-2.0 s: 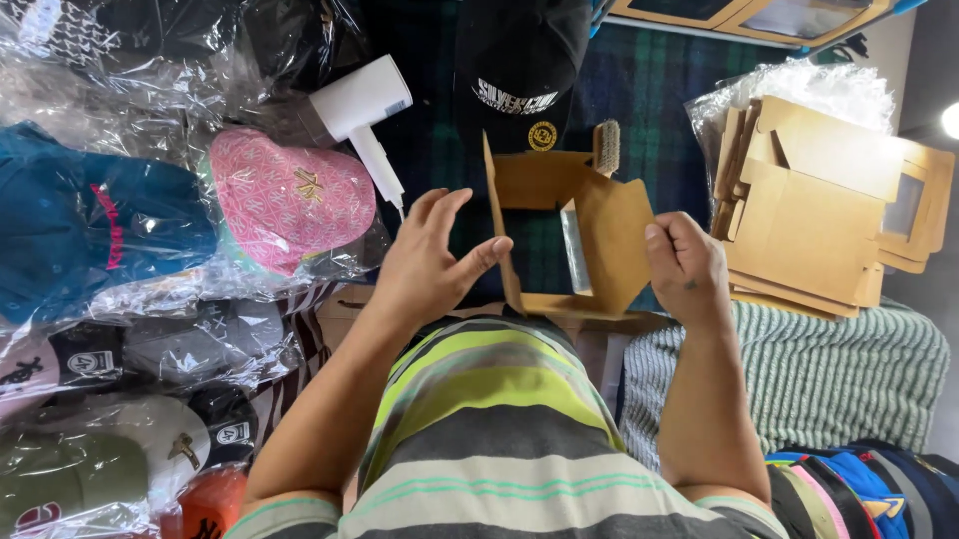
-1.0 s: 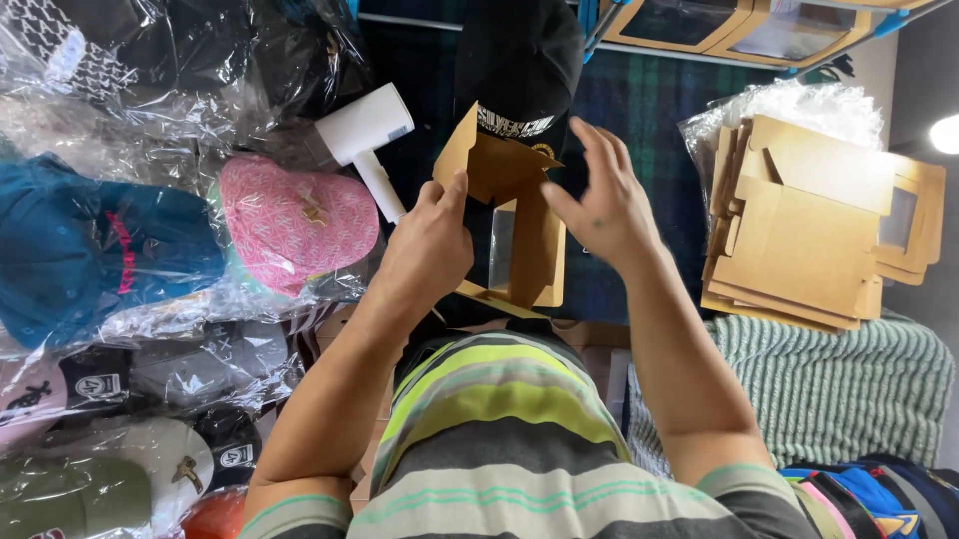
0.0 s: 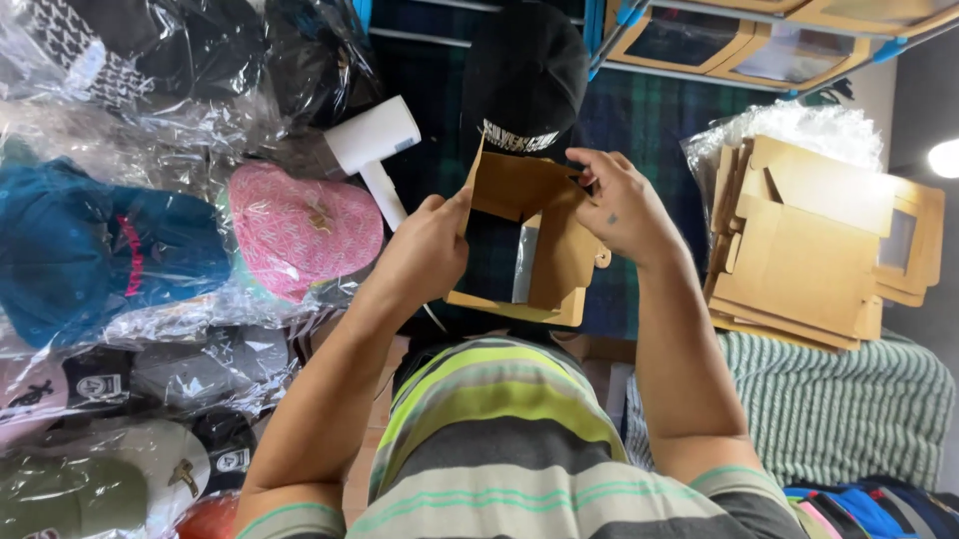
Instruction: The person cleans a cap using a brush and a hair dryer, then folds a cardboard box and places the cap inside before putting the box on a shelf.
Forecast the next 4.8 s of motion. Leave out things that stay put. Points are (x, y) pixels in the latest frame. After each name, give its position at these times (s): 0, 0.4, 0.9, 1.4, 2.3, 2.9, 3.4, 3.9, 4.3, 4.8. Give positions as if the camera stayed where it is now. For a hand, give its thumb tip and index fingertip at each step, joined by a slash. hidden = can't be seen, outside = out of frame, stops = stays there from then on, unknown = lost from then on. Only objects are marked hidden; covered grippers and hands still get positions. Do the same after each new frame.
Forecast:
brown cardboard box with window lid: (524, 237) (531, 238) (525, 235) (526, 239) (519, 248) (525, 257) stops
left hand: (457, 236)/(466, 186) (459, 251)/(467, 195) (496, 265)/(479, 189) (517, 273)/(505, 216) (510, 263)/(486, 201) (508, 256)/(480, 202) (506, 253)/(479, 203) stops
right hand: (586, 205)/(571, 155) (587, 199)/(571, 152) (550, 149)/(565, 144) (566, 207)/(579, 133) (543, 222)/(544, 221) (530, 239)/(515, 222) (531, 236)/(514, 208) (534, 231)/(514, 213) (538, 232)/(515, 206) (537, 237)/(526, 215)

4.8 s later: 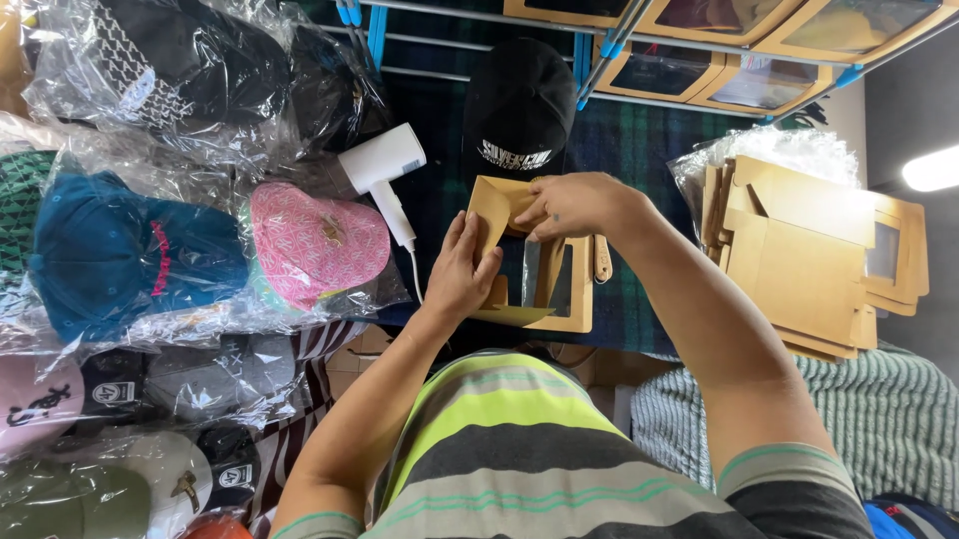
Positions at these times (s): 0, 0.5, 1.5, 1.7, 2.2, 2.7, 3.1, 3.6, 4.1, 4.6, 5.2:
brown cardboard box with window lid: (527, 255) (522, 255) (523, 240) (523, 241) (514, 242) (513, 245) (514, 246) (512, 246) (510, 245) (508, 245) (513, 252)
left hand: (499, 249)/(473, 212) (498, 248)/(472, 210) (510, 248)/(474, 210) (508, 246)/(476, 211) (511, 258)/(474, 213) (506, 263)/(483, 216) (500, 258)/(482, 216) (494, 251)/(480, 214) (493, 248)/(478, 214) (484, 246)/(466, 213) (452, 236)/(449, 248)
right hand: (532, 236)/(522, 219) (530, 239)/(525, 223) (524, 269)/(521, 270) (527, 265)/(537, 277) (550, 244)/(569, 215) (505, 257)/(532, 203) (518, 259)/(536, 204) (515, 249)/(530, 199) (503, 240)/(527, 203) (519, 240)/(535, 200) (533, 243)/(561, 205)

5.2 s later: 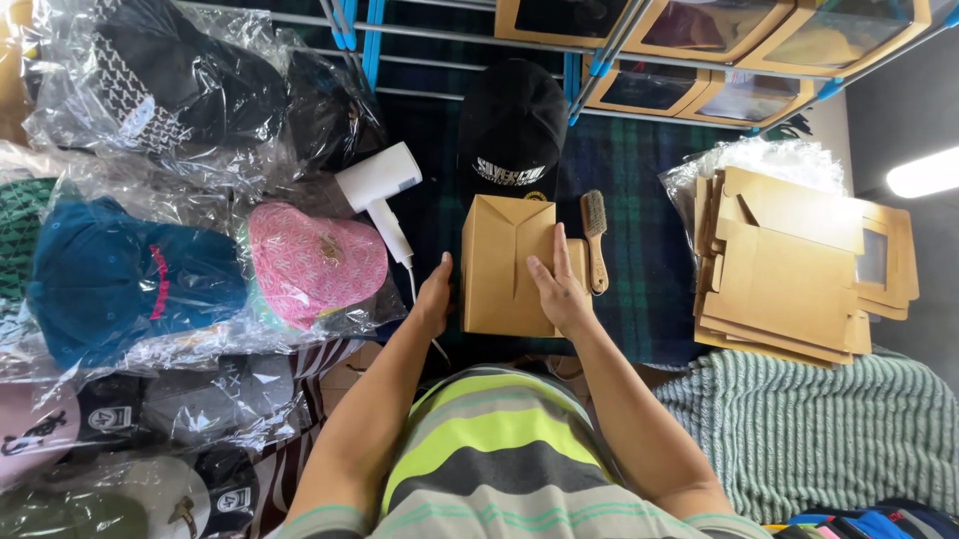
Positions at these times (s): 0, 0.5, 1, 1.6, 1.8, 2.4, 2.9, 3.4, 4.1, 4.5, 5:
brown cardboard box with window lid: (509, 266) (526, 297) (500, 239) (509, 225) stops
left hand: (449, 252)/(446, 263) (479, 273)/(467, 279) (513, 280)/(536, 275) (535, 298)/(523, 280) (471, 238)/(450, 219) (433, 239)/(417, 219) (448, 245)/(436, 217) (508, 284)/(504, 257) (498, 265)/(495, 282) (510, 276)/(500, 280) (509, 273)/(503, 276)
right hand: (528, 257)/(556, 219) (579, 274)/(581, 247) (653, 226)/(624, 220) (553, 252)/(578, 226) (556, 248)/(577, 234) (584, 239)/(586, 238) (571, 249)/(582, 226) (521, 282)/(516, 266) (523, 281)/(517, 274) (517, 282)/(515, 285) (515, 281)/(513, 279)

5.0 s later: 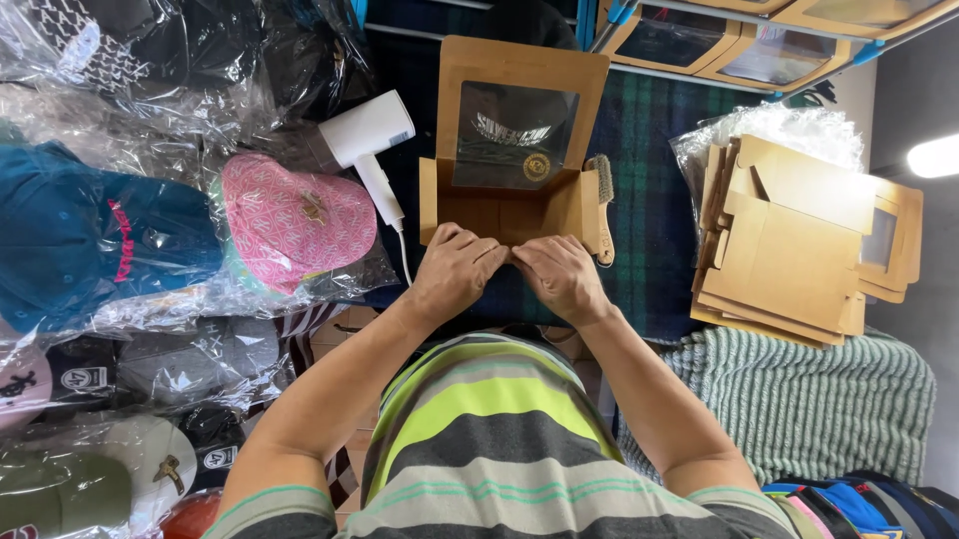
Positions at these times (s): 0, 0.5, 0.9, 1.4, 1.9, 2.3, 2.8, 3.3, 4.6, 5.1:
brown cardboard box with window lid: (509, 192) (509, 188) (514, 194) (478, 41) stops
black cap with white lettering: (514, 115) (514, 115) (514, 115) (514, 115) (518, 70) (519, 70) (526, 60) (526, 55) (547, 144) (540, 180)
left hand: (510, 250)/(504, 252) (460, 215)/(444, 183) (445, 219)/(429, 186) (402, 159)/(402, 143) (448, 45)/(457, 75) (464, 54)/(463, 57) (464, 49)/(466, 45) outside (417, 48)/(438, 38) (448, 129)/(446, 130)
right hand: (516, 257)/(514, 254) (566, 217)/(583, 197) (585, 221)/(587, 212) (634, 176)/(619, 185) (579, 59)/(568, 80) (576, 44)/(576, 66) (581, 45)/(577, 59) (597, 53)/(584, 49) (653, 104)/(654, 105) (643, 128)/(631, 117)

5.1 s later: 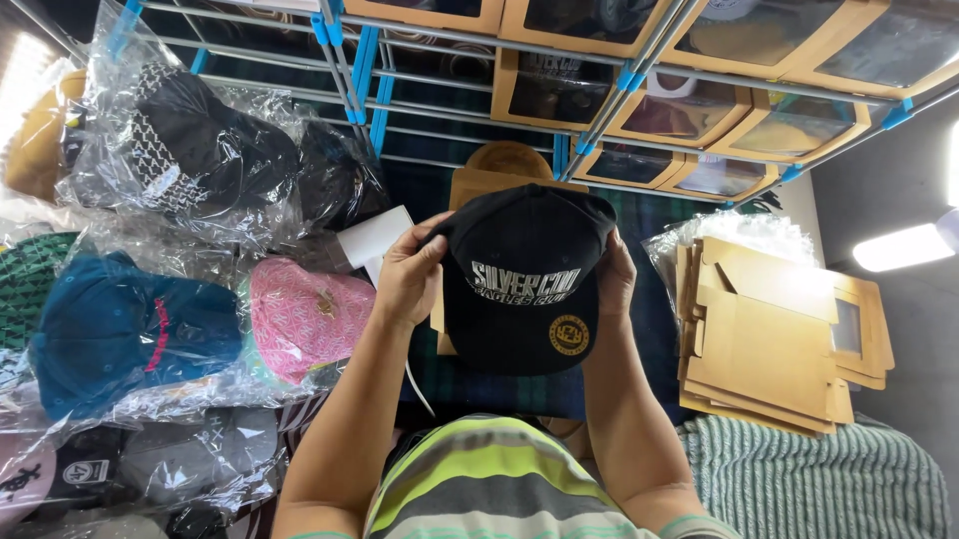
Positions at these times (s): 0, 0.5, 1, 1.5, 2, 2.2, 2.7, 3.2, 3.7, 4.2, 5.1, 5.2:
black cap with white lettering: (524, 277) (525, 286) (515, 280) (525, 274) (501, 291) (503, 276) (510, 266) (522, 268) (521, 287) stops
left hand: (447, 238)/(446, 239) (442, 230)/(442, 238) (410, 229)/(420, 239) (433, 272)/(450, 271) (426, 260)/(445, 252) (389, 270)/(410, 259) (418, 244)/(448, 221) (453, 234)/(461, 227) (457, 235)/(464, 241) (447, 242)/(456, 238) (494, 199)/(492, 214) (491, 196)/(491, 214)
right hand: (610, 235)/(599, 227) (609, 257)/(558, 229) (595, 268)/(559, 256) (599, 264)/(567, 248) (588, 265)/(555, 253) (592, 261)/(561, 249) (591, 257)/(563, 244) (607, 250)/(595, 235) (625, 231)/(598, 217) (558, 228)/(540, 216) (554, 219)/(538, 206) (553, 220)/(537, 203)

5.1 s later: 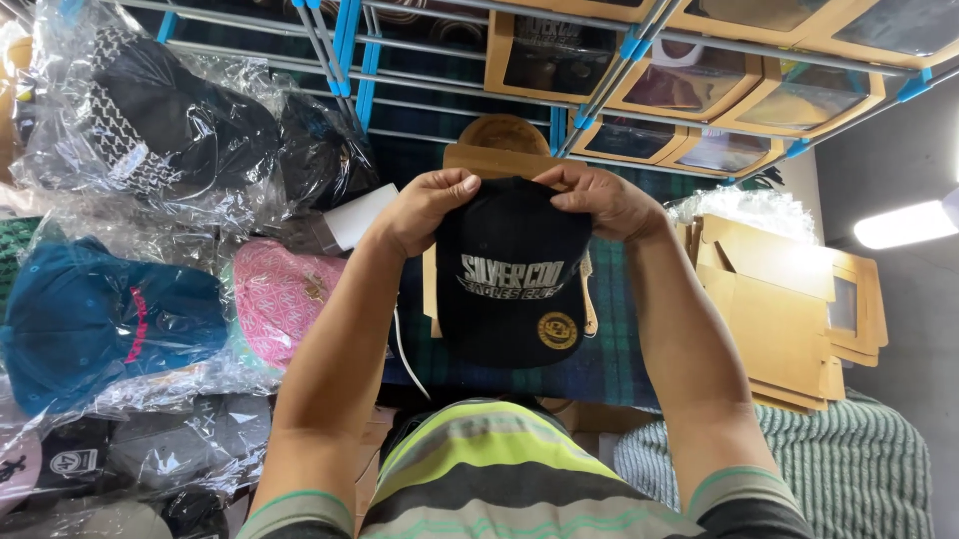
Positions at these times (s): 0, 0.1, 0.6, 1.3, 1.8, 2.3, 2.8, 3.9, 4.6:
brown cardboard box with window lid: (498, 163) (498, 163) (498, 163) (498, 163) (498, 163) (498, 163) (498, 163) (508, 274) (498, 256)
black cap with white lettering: (511, 271) (509, 273) (497, 267) (509, 273) (500, 293) (496, 297) (492, 298) (496, 287) (496, 287)
left hand: (484, 179)/(482, 195) (481, 175)/(482, 194) (466, 181)/(470, 200) (465, 273)/(457, 260) (464, 297)/(456, 295) (454, 304)/(454, 304) (468, 339)/(462, 314) (444, 295)/(453, 255) (446, 280)/(446, 246)
right hand: (548, 200)/(532, 186) (548, 201)/(531, 182) (554, 331)/(541, 315) (548, 262)/(545, 243) (545, 300)/(543, 294) (535, 313)/(540, 321) (530, 316)/(521, 312) (574, 296)/(578, 289) (558, 282)/(561, 256)

